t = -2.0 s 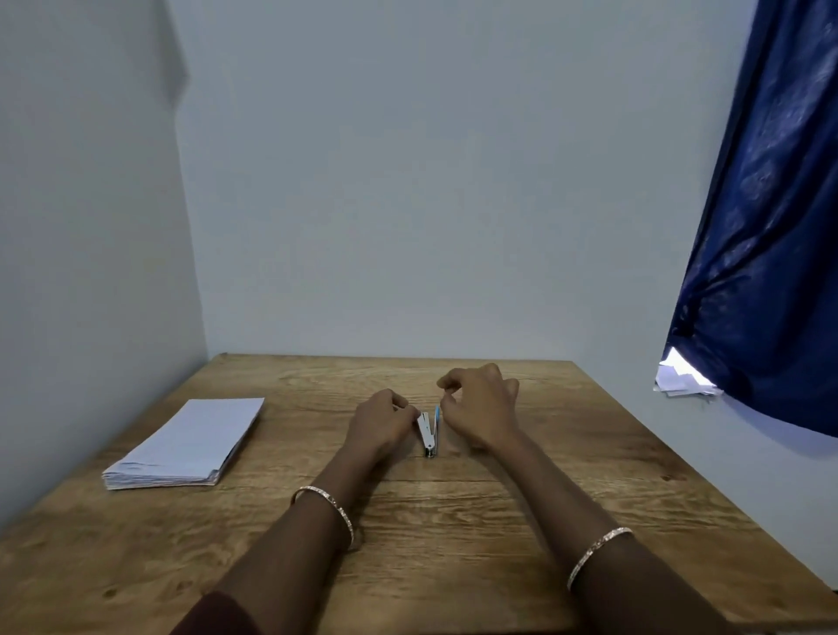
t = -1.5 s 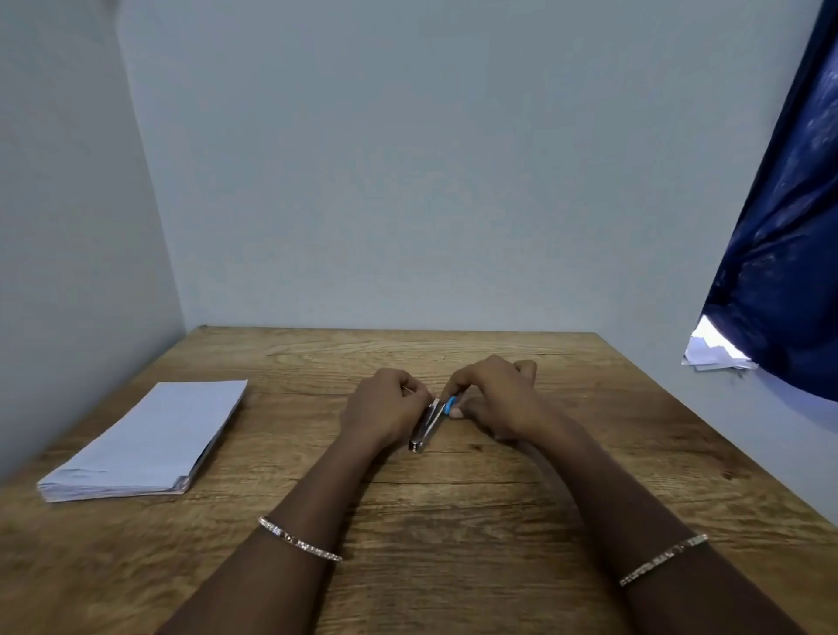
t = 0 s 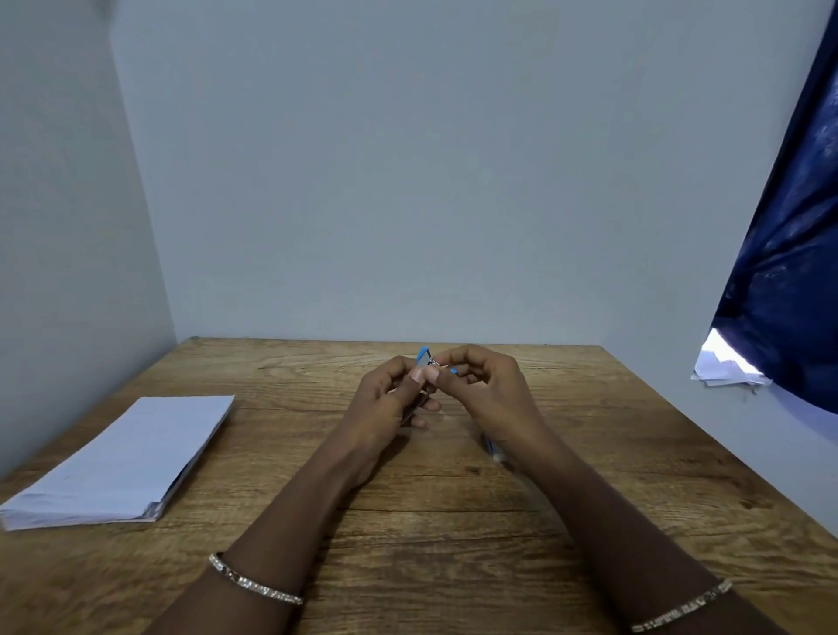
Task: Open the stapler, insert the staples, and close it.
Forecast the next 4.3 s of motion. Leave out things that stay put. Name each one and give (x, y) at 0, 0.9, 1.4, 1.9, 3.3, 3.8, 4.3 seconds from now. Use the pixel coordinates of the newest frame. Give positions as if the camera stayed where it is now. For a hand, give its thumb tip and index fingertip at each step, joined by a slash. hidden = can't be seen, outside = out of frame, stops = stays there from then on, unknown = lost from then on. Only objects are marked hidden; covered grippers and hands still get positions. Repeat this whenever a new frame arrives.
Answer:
silver stapler with blue tips: (424, 373) (393, 398) (428, 369) (420, 419) (405, 417) (409, 418) (417, 411)
left hand: (424, 369)/(436, 378) (371, 352)/(394, 358) (328, 323)/(419, 354) (428, 384)/(460, 406) (409, 375)/(424, 402) (414, 374)/(429, 396) (424, 367)/(439, 390)
right hand: (424, 369)/(431, 364) (431, 374)/(432, 374) (493, 346)/(490, 336) (458, 358)/(457, 345) (419, 381)/(427, 379) (437, 363)/(447, 359) (430, 379)/(449, 367)

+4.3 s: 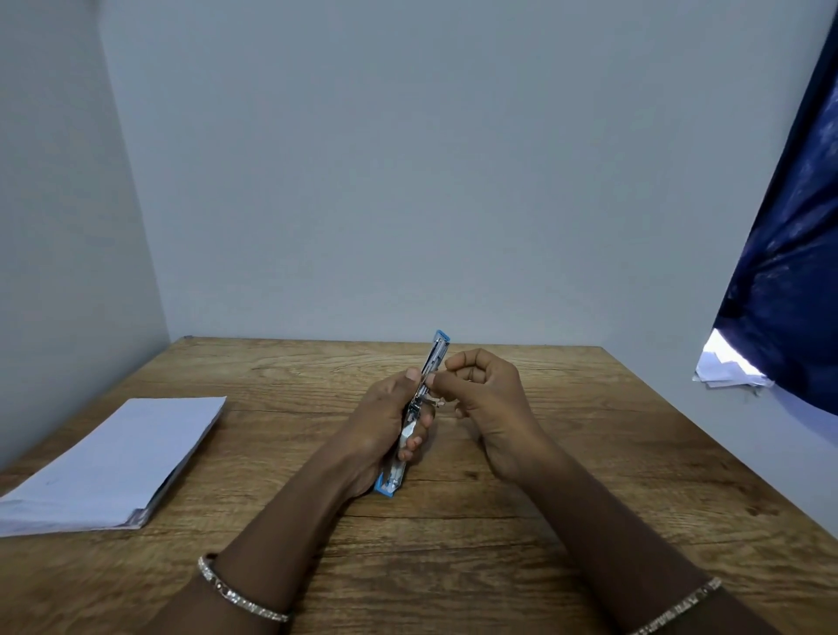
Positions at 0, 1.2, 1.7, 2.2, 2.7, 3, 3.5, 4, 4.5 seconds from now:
silver stapler with blue tips: (412, 412) (408, 409) (413, 413) (399, 407) (391, 409) (389, 411) (388, 413) (389, 418) (384, 422)
small blue staple box: (498, 446) (498, 446) (498, 446) (498, 446) (498, 446) (498, 446) (498, 442) (436, 387) (417, 384)
left hand: (420, 367)/(436, 391) (412, 362)/(431, 387) (417, 366)/(438, 389) (396, 361)/(424, 382) (411, 371)/(416, 384) (407, 371)/(415, 384) (413, 379)/(410, 385) (421, 383)/(411, 387) (414, 372)/(409, 375)
right hand: (427, 380)/(446, 367) (418, 379)/(429, 364) (422, 387)/(436, 379) (444, 374)/(455, 374) (493, 402)/(484, 393) (490, 408)/(483, 404) (493, 467)/(484, 421) (430, 408)/(432, 360) (415, 419)/(419, 365)

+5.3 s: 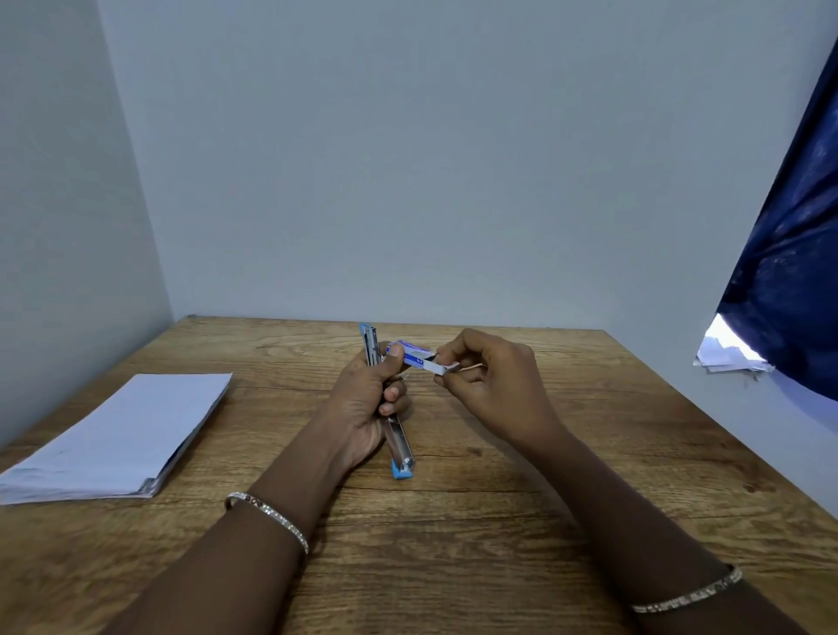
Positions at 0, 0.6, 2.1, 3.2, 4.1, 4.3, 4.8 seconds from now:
silver stapler with blue tips: (388, 408) (389, 404) (381, 411) (377, 410) (394, 421) stops
small blue staple box: (419, 357) (421, 353) (417, 359) (416, 351) (439, 366) (446, 372) (485, 400)
left hand: (407, 347)/(402, 355) (406, 348)/(397, 345) (400, 355)/(391, 353) (402, 350)/(404, 336) (428, 362)/(430, 349) (434, 367)/(437, 355) (381, 334)/(424, 359)
right hand: (448, 374)/(444, 368) (451, 373)/(453, 361) (456, 363)/(460, 363) (443, 378)/(452, 359) (456, 351)/(464, 358) (452, 369)/(465, 366) (491, 398)/(508, 394)

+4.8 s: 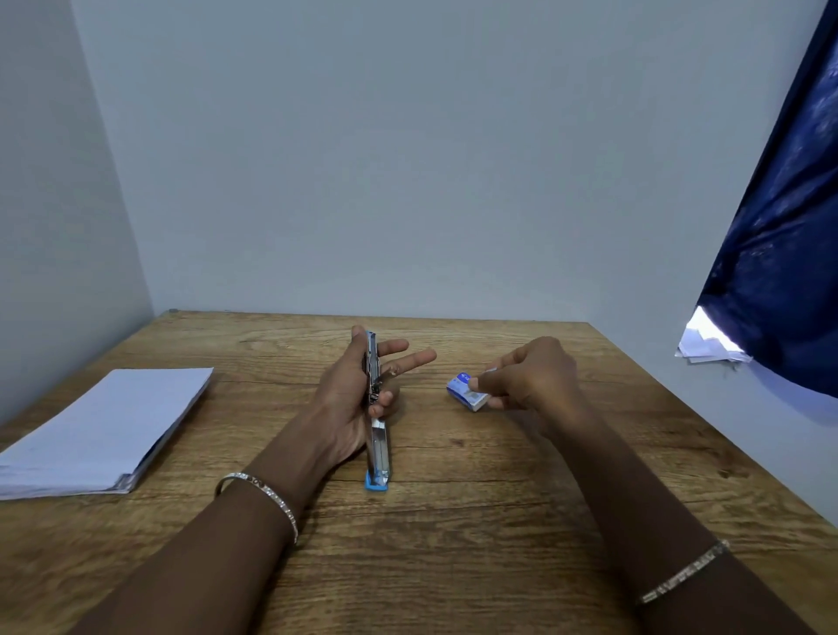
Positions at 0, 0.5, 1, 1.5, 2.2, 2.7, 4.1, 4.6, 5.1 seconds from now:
silver stapler with blue tips: (375, 411) (381, 411) (400, 411) (403, 410) (410, 411) (409, 413) (408, 412) (409, 411) (414, 421)
strip of metal staples: hidden (465, 331) (402, 355) (398, 359) (399, 363) (394, 369) (397, 364) (396, 358) (407, 369)
left hand: (364, 325)/(407, 349) (381, 335)/(403, 352) (383, 336)/(420, 347) (389, 333)/(421, 340) (394, 336)/(413, 345) (391, 343)/(410, 350) (397, 338)/(425, 343) (396, 338)/(445, 340) (404, 349)/(444, 350)
right hand: (474, 388)/(491, 384) (465, 336)/(461, 331) (406, 362)/(409, 351) (408, 368)/(403, 354) (411, 361)/(407, 352) (405, 373)/(399, 359) (404, 369)/(401, 354) (403, 365)/(403, 343) (410, 386)/(414, 356)

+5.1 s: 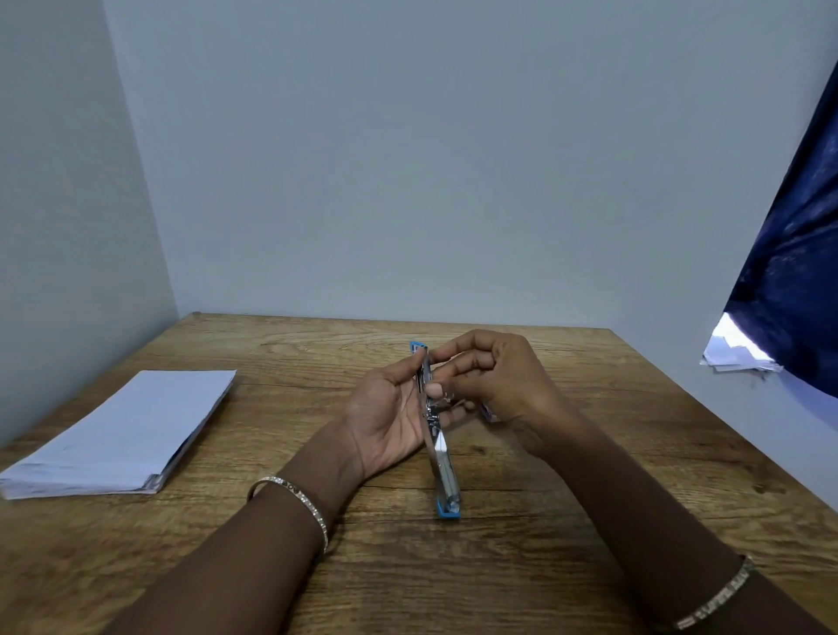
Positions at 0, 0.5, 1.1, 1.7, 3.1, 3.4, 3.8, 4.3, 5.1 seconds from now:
right hand: (432, 392)/(435, 362) (434, 379)/(440, 366) (441, 374)/(418, 376) (441, 383)/(419, 367) (426, 369)/(421, 367) (427, 372)/(418, 364) stops

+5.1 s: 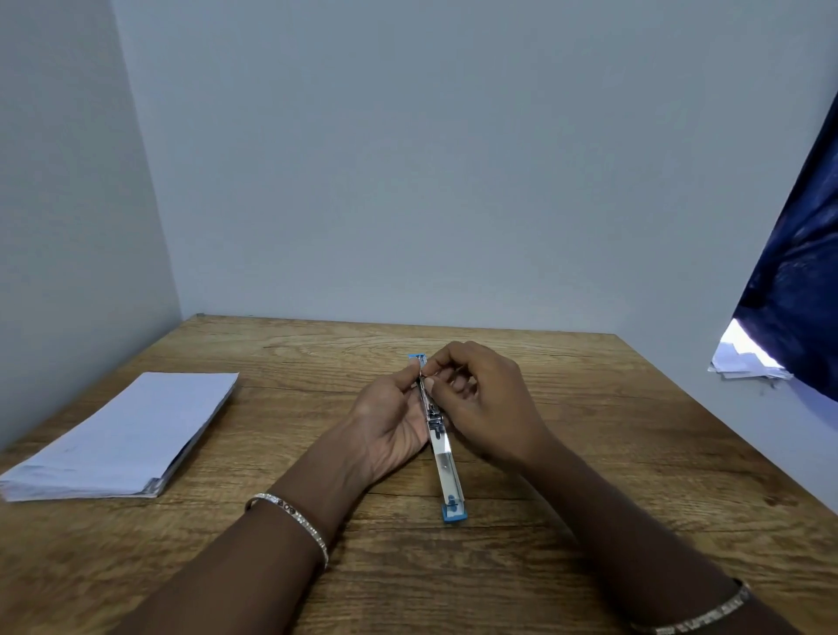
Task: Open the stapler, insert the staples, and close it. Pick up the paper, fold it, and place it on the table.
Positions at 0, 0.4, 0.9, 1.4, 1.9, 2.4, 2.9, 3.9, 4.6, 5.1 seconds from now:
silver stapler with blue tips: (437, 432) (433, 428) (412, 402) (428, 368) (435, 371) (436, 371) (443, 385) (459, 403) stops
left hand: (421, 361)/(467, 363) (416, 359)/(456, 362) (393, 350)/(425, 344) (416, 341)/(453, 338) (436, 332)/(442, 355) (432, 332)/(441, 355) (399, 357)/(402, 350) (245, 424)/(264, 404) (142, 453)/(121, 439) (147, 455)/(123, 439)
right hand: (433, 381)/(427, 371) (463, 381)/(438, 371) (422, 418)/(412, 401) (424, 378)/(434, 347) (432, 371)/(417, 372) (433, 372)/(420, 388) (434, 387)/(453, 395) (334, 412)/(325, 407) (164, 409)/(216, 342) (179, 407)/(213, 360)

